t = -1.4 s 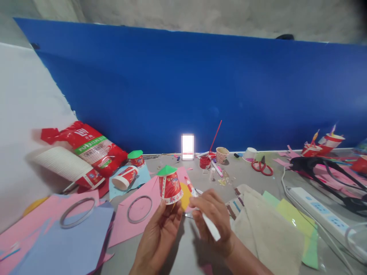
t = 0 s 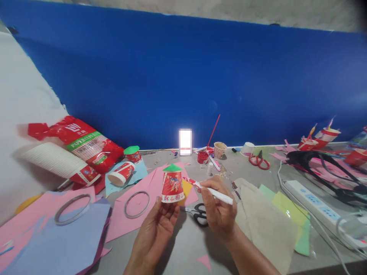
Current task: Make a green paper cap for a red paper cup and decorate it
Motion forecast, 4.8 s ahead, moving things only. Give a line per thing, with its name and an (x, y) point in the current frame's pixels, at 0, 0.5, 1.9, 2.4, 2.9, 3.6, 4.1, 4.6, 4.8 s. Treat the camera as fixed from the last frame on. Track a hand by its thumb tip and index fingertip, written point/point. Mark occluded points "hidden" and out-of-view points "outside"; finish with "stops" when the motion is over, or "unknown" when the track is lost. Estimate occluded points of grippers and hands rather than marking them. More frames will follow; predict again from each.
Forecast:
red paper cup with green cone cap: (172, 184) (173, 186) (165, 190) (167, 189) (170, 185) (171, 186) (172, 187) (172, 186) (170, 185)
white marker with red tip: (212, 192) (209, 195) (194, 195) (194, 200) (187, 212) (203, 200) (203, 200) (206, 199) (205, 202)
left hand: (163, 199)/(165, 193) (164, 200)/(164, 196) (159, 206)/(164, 192) (160, 206)/(164, 198) (166, 203)/(166, 201) (163, 204)/(161, 199) stops
right hand: (205, 190)/(199, 190) (201, 191)/(196, 194) (191, 196)/(185, 194) (189, 200)/(184, 199) (184, 206)/(176, 206) (196, 199)/(189, 198) (196, 196)/(191, 198) (199, 194)/(194, 196) (199, 198)/(194, 200)

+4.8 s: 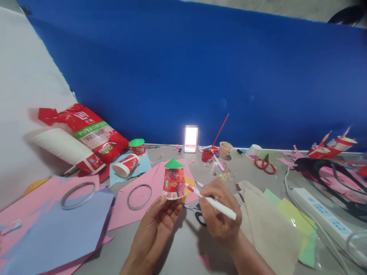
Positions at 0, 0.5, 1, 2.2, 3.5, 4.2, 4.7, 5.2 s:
white marker with red tip: (212, 202) (206, 211) (205, 208) (204, 210) (204, 208) (208, 210) (205, 213) (203, 213)
left hand: (166, 198)/(167, 194) (168, 196)/(168, 194) (166, 196)/(169, 199) (167, 198)/(170, 199) (166, 199)/(168, 205) (171, 201)/(171, 210) (178, 205)/(177, 213) (176, 205)/(176, 215)
right hand: (205, 197)/(201, 199) (196, 203)/(192, 206) (196, 204)/(190, 207) (194, 204)/(190, 207) (195, 202)/(190, 206) (198, 203)/(194, 209) (196, 209)/(191, 211) (194, 208)/(190, 212)

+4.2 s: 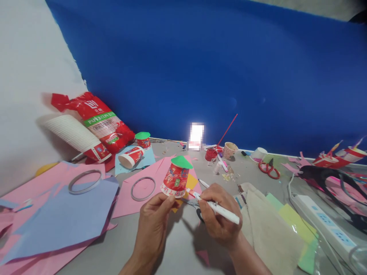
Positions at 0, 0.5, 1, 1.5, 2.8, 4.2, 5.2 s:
white marker with red tip: (214, 207) (211, 210) (210, 209) (210, 209) (220, 197) (219, 205) (221, 199)
left hand: (177, 195)/(175, 204) (183, 200)/(180, 208) (181, 199)/(180, 209) (181, 202)/(181, 209) (171, 193)/(172, 188) (169, 192)/(169, 190) (168, 193)/(168, 193)
right hand: (205, 200)/(200, 204) (202, 205)/(198, 207) (200, 204)/(197, 207) (201, 202)/(197, 207) (210, 190)/(207, 196) (211, 198)/(206, 199) (212, 195)/(209, 196)

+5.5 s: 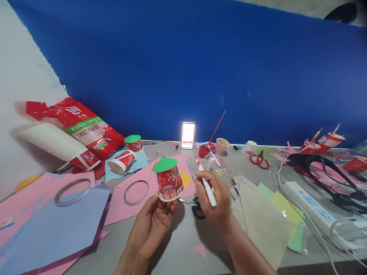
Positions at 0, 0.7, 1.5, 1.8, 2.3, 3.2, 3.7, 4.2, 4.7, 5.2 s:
white marker with red tip: (206, 183) (196, 192) (189, 216) (202, 204) (207, 196) (207, 194) (211, 195) (203, 198) (210, 193) (202, 201)
right hand: (201, 183)/(196, 179) (191, 190)/(188, 193) (182, 208)/(174, 207) (192, 200)/(185, 194) (198, 190)/(194, 194) (199, 188)/(195, 194) (202, 190)/(198, 197) (194, 192)/(191, 200) (201, 190)/(199, 195) (196, 197)/(192, 201)

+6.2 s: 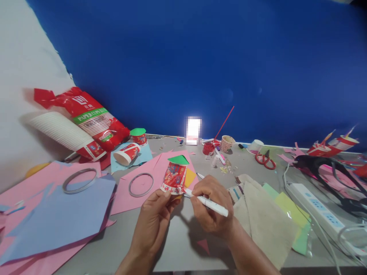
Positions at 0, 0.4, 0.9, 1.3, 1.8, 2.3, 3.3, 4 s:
red paper cup with green cone cap: (175, 176) (174, 177) (175, 177) (176, 180) (180, 180) (175, 177) (173, 178) (168, 179)
white marker with red tip: (205, 202) (204, 201) (205, 202) (203, 199) (218, 196) (219, 188) (214, 194) (199, 182)
left hand: (171, 191)/(168, 198) (175, 193)/(172, 202) (177, 195)/(173, 204) (178, 196)/(175, 206) (173, 192)/(172, 198) (164, 192)/(164, 185) (165, 193)/(167, 183) (162, 196)/(167, 180)
right hand: (197, 197)/(193, 199) (196, 197)/(191, 200) (196, 197)/(193, 201) (195, 196)/(193, 202) (207, 190)/(204, 195) (212, 183)/(209, 190) (205, 189)/(203, 196) (196, 187)/(190, 182)

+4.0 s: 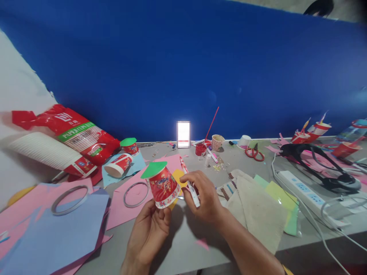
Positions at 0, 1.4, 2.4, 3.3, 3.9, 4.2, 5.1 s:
white marker with red tip: (190, 183) (190, 206) (192, 203) (202, 193) (199, 190) (198, 191) (203, 186)
left hand: (158, 202)/(161, 186) (162, 196)/(163, 198) (165, 197)/(169, 203) (163, 195)/(163, 194) (160, 198)/(161, 191) (160, 198)/(160, 192) (160, 200)/(161, 196)
right hand: (188, 188)/(181, 184) (182, 204)/(174, 201) (184, 202)/(179, 203) (195, 191)/(190, 192) (192, 188)/(188, 192) (191, 188)/(188, 193) (195, 184)/(194, 188)

